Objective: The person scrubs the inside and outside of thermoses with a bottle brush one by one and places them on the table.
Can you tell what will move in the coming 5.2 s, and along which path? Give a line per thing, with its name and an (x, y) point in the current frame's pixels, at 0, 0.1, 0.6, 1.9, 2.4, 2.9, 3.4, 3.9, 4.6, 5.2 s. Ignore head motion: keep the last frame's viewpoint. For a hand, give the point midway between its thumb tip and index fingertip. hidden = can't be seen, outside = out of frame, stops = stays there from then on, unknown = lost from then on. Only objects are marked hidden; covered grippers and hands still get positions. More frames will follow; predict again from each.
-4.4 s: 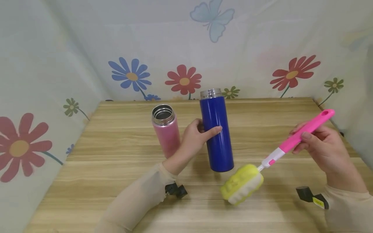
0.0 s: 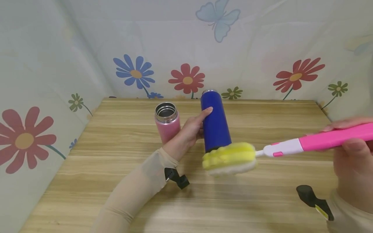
dark blue thermos: (216, 123) (216, 124) (217, 123) (221, 115) (228, 110) (230, 110) stops
bottle brush with pink handle and yellow sponge: (293, 147) (289, 147) (283, 149) (280, 143) (280, 144) (278, 144) (276, 144) stops
left hand: (207, 113) (207, 113) (207, 112) (213, 108) (222, 106) (224, 108) (223, 109) (222, 110) (225, 133) (203, 159)
right hand: (330, 133) (327, 133) (310, 133) (290, 128) (288, 129) (285, 132) (283, 132) (282, 131) stops

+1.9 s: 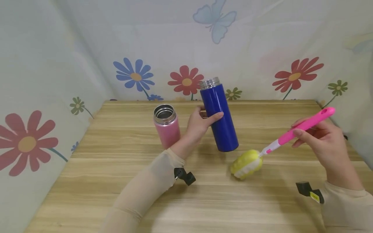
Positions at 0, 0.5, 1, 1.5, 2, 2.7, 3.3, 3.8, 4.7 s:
dark blue thermos: (219, 116) (227, 110) stops
left hand: (212, 109) (221, 107) (223, 109) (222, 110) (221, 111) (224, 133) (202, 160) (173, 150) (164, 131)
right hand: (288, 128) (286, 129) (283, 131) (282, 131) stops

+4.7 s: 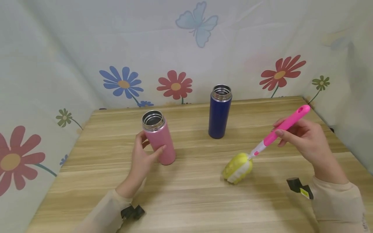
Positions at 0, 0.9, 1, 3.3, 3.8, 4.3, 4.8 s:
pink thermos: (160, 138) (178, 140) (181, 141) (202, 157) stops
bottle brush with pink handle and yellow sponge: (265, 143) (265, 143) (265, 143) hidden hidden hidden (201, 132)
left hand: (155, 137) (173, 137) (177, 138) (198, 153) stops

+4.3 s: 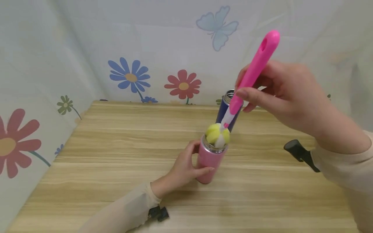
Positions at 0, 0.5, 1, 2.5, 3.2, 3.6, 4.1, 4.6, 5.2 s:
bottle brush with pink handle and yellow sponge: hidden (217, 135) (223, 124) (233, 110) (226, 121) (214, 137) (219, 129) (224, 122) (225, 120)

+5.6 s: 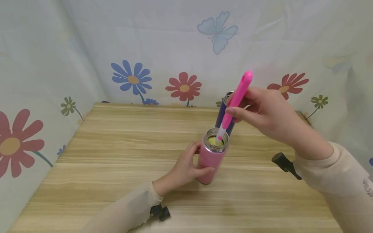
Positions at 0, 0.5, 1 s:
bottle brush with pink handle and yellow sponge: (226, 123) (223, 128) (219, 135)
right hand: (224, 112) (221, 119) (214, 128)

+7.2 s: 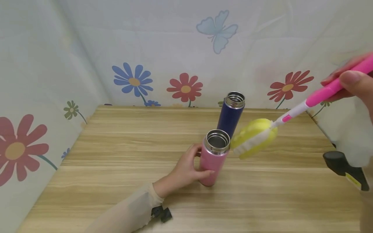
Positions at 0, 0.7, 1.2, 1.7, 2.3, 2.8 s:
bottle brush with pink handle and yellow sponge: hidden hidden (301, 138) (287, 151) (271, 155) (261, 160)
left hand: (207, 158) (206, 152) (206, 134) (212, 137) stops

